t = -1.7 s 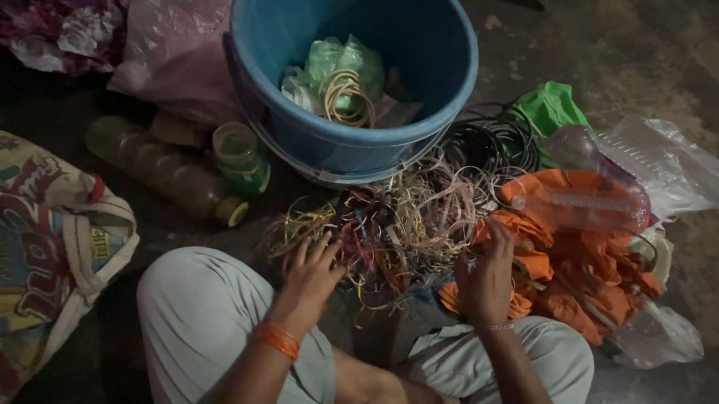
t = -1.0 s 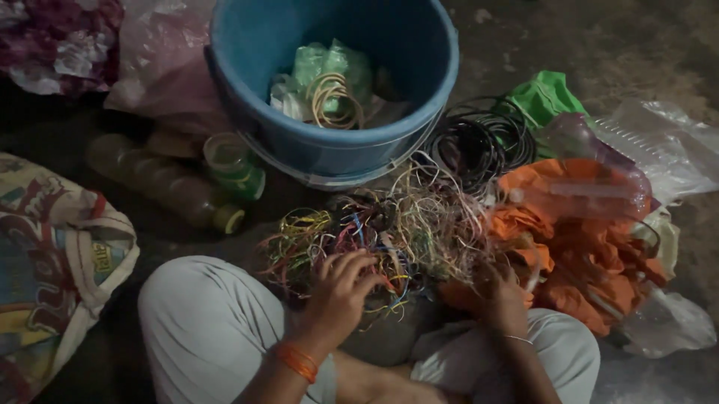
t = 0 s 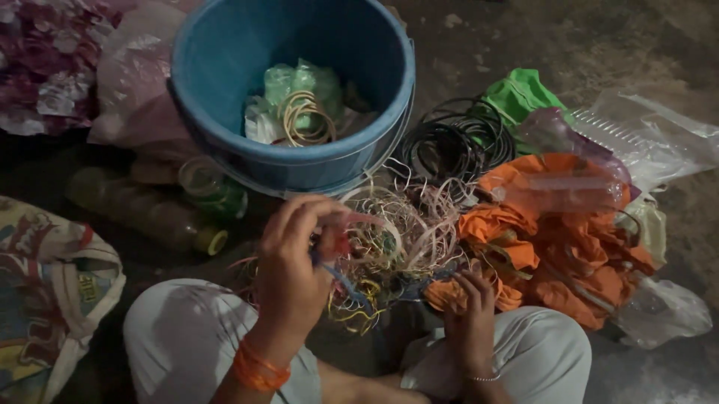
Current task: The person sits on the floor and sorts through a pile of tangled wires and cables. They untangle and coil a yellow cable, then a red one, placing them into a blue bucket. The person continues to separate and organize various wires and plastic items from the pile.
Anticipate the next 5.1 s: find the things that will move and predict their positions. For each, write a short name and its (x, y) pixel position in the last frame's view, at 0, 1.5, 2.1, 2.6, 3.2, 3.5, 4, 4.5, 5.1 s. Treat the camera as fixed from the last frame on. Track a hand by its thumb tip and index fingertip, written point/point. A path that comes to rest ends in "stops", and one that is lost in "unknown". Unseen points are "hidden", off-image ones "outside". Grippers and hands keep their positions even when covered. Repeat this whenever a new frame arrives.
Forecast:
white plastic strap with red print: (362, 219) (397, 255) (424, 285) (463, 252) (370, 254) (389, 270) (437, 278) (420, 293) (381, 286)
tangle of thin colored wires: (371, 247) (334, 246) stops
left hand: (334, 234)/(340, 213) (265, 236)/(265, 220) (365, 286)/(363, 270) (320, 261)/(317, 249) (388, 296)/(327, 217) (371, 331)/(357, 227) (378, 290)/(379, 266) (394, 312)/(392, 311) (372, 286)/(367, 272)
right hand: (452, 297)/(460, 275) (520, 318)/(514, 320) (508, 291)/(506, 284) (610, 275)/(586, 290) (420, 317)/(414, 300) (409, 305)/(409, 268) (452, 285)/(438, 282) (428, 304)/(419, 291) (390, 330)/(393, 307)

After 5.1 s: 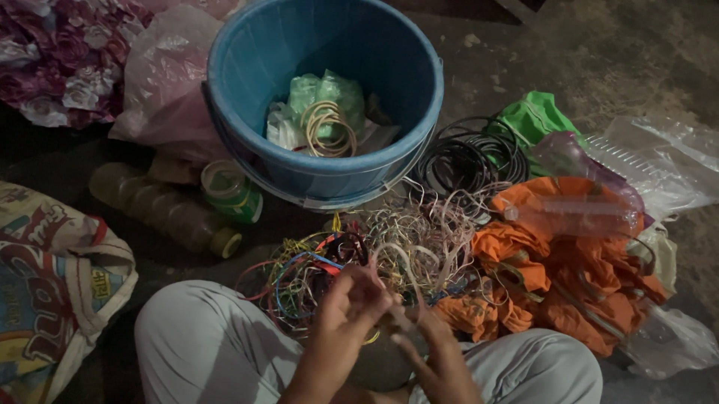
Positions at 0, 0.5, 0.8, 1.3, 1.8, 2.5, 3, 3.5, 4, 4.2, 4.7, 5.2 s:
white plastic strap with red print: (393, 297) (387, 303) (384, 306) (404, 279) (395, 283) (326, 296) (358, 303) (268, 284) (425, 329) (408, 293) (366, 306) (277, 273)
left hand: (388, 297)/(383, 283) (413, 368)/(407, 288) (346, 293)/(342, 284) (365, 300)/(375, 288) (410, 311)/(381, 267) (312, 266)/(318, 282) (356, 290)/(369, 289) (167, 236)/(192, 252) (426, 326)/(402, 296) (414, 310)/(396, 287) (365, 263)/(358, 255) (161, 191)/(217, 193)
right hand: (398, 342)/(401, 318) (387, 356)/(386, 322) (428, 346)/(423, 336) (455, 309)/(430, 304) (401, 317)/(374, 305) (388, 316)/(394, 296) (388, 311)/(371, 288) (427, 333)/(425, 322) (413, 331)/(402, 307) (407, 336)/(403, 316) (391, 325)/(398, 303) (414, 291)/(412, 275)

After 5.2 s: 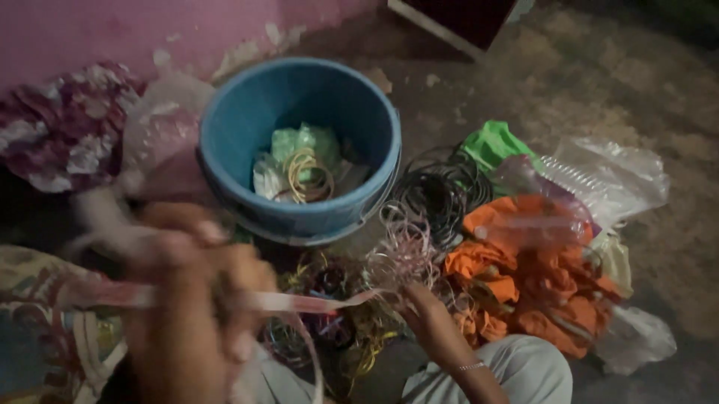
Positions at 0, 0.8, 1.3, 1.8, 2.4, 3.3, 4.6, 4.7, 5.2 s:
white plastic strap with red print: (270, 302) (560, 128) (393, 162) (263, 160) (315, 165) (429, 242) (326, 211) (331, 218) (331, 233)
coiled pale yellow cable: (310, 176) (310, 176) (310, 176) (310, 176) (310, 176) (310, 176) (317, 178) (318, 180) (312, 162)
blue bucket: (300, 149) (300, 149) (300, 149) (300, 149) (300, 149) (300, 149) (284, 121) (283, 126) (281, 117)
tangle of thin colored wires: (365, 286) (357, 325) (357, 325) (370, 285) (442, 269) (397, 309) (393, 289) stops
left hand: (178, 248)/(217, 243) (500, 291)/(476, 215) (396, 124)/(395, 132) (215, 39)/(236, 70) (322, 106)/(311, 111) (413, 262)/(401, 247) (322, 232)/(315, 193) (320, 244)/(320, 207) (322, 246)/(321, 230)
right hand: (399, 307)/(397, 293) (573, 186)/(526, 186) (462, 189)/(453, 141) (428, 281)/(428, 267) (563, 202)/(567, 185) (423, 273)/(425, 259) (333, 194)/(320, 152) (336, 187)/(325, 152) (335, 191)/(315, 151)

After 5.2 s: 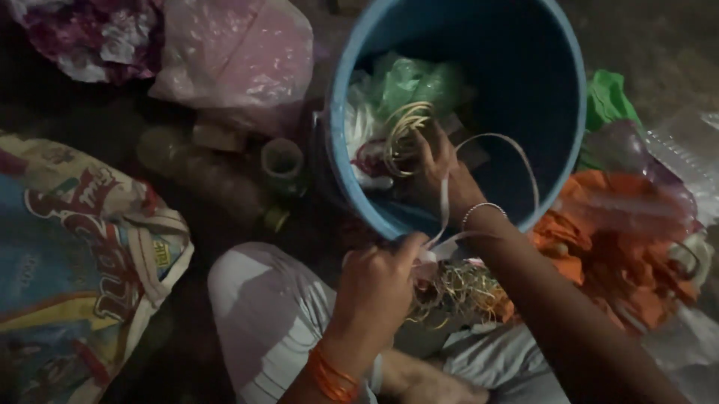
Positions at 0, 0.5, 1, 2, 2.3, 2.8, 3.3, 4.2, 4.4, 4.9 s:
white plastic strap with red print: (434, 249) (416, 254) (421, 231) (528, 323) (571, 331) (484, 257) (450, 270) (385, 292) stops
coiled pale yellow cable: (411, 138) (419, 168) (435, 176) (687, 373) outside outside outside stops
small clear plastic bag: (685, 348) (685, 348) (685, 348) (685, 348) (685, 348) (685, 348) (685, 348) (441, 280) (448, 277) (454, 329)
blue bucket: (455, 118) (463, 139) (452, 127) (382, 107) stops
left hand: (420, 262)/(422, 242) (389, 265)/(401, 248) (396, 255)/(409, 227) (558, 371)/(560, 337) (605, 372)/(615, 349) (519, 310)/(528, 263) (563, 338)/(595, 293) (524, 332)/(521, 324) (525, 337)/(520, 328) (506, 327)/(478, 291)
right hand: (422, 174)/(413, 122) (422, 197)/(438, 121) (440, 159)/(448, 143) (715, 401)/(695, 372) outside outside/(593, 401) (662, 394)/(690, 400) (567, 376)/(571, 355) (538, 347)/(528, 334) (547, 361)/(530, 360)

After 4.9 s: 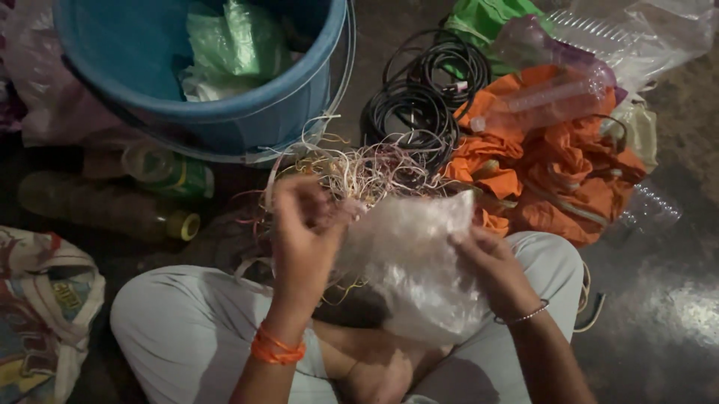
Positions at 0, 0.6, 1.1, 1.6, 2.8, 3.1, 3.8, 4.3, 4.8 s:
small clear plastic bag: (416, 260) (403, 227) (412, 242) (428, 282) (413, 222) (393, 189) (447, 240) (418, 208) (415, 267)
left hand: (352, 202)/(315, 179) (370, 220)/(366, 206) (334, 237)/(347, 227) (401, 292)/(382, 247) (397, 283)/(376, 240) (351, 253)/(373, 231) (326, 238)/(325, 216) (377, 257)/(362, 223) (363, 255)/(373, 239)
right hand: (454, 235)/(444, 244) (450, 227)/(434, 222) (467, 238)/(461, 236) (456, 238)/(459, 252) (395, 271)/(403, 216) (407, 268)/(446, 177) (447, 240)/(431, 231) (421, 270)/(418, 229) (418, 283)/(406, 267)

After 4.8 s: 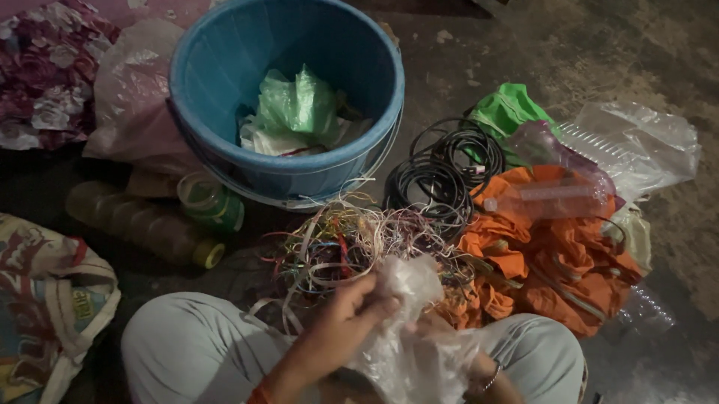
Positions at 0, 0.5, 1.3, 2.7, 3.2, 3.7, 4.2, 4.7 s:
small clear plastic bag: (410, 325) (386, 306) (414, 363) (406, 309) (396, 280) (402, 289) (319, 152) (328, 148)
left hand: (394, 304)/(401, 290) (355, 306)/(350, 276) (399, 334)/(403, 284) (385, 319)/(402, 284) (382, 288)/(375, 277) (391, 303)/(374, 258) (304, 176)/(296, 151) (337, 172)/(300, 114)
right hand: (422, 341)/(410, 323) (417, 318)/(414, 302) (418, 335)/(417, 342) (410, 319)/(430, 249) (404, 323)/(427, 284) (405, 312)/(407, 290) (406, 281)/(397, 265) (420, 280)/(411, 272)

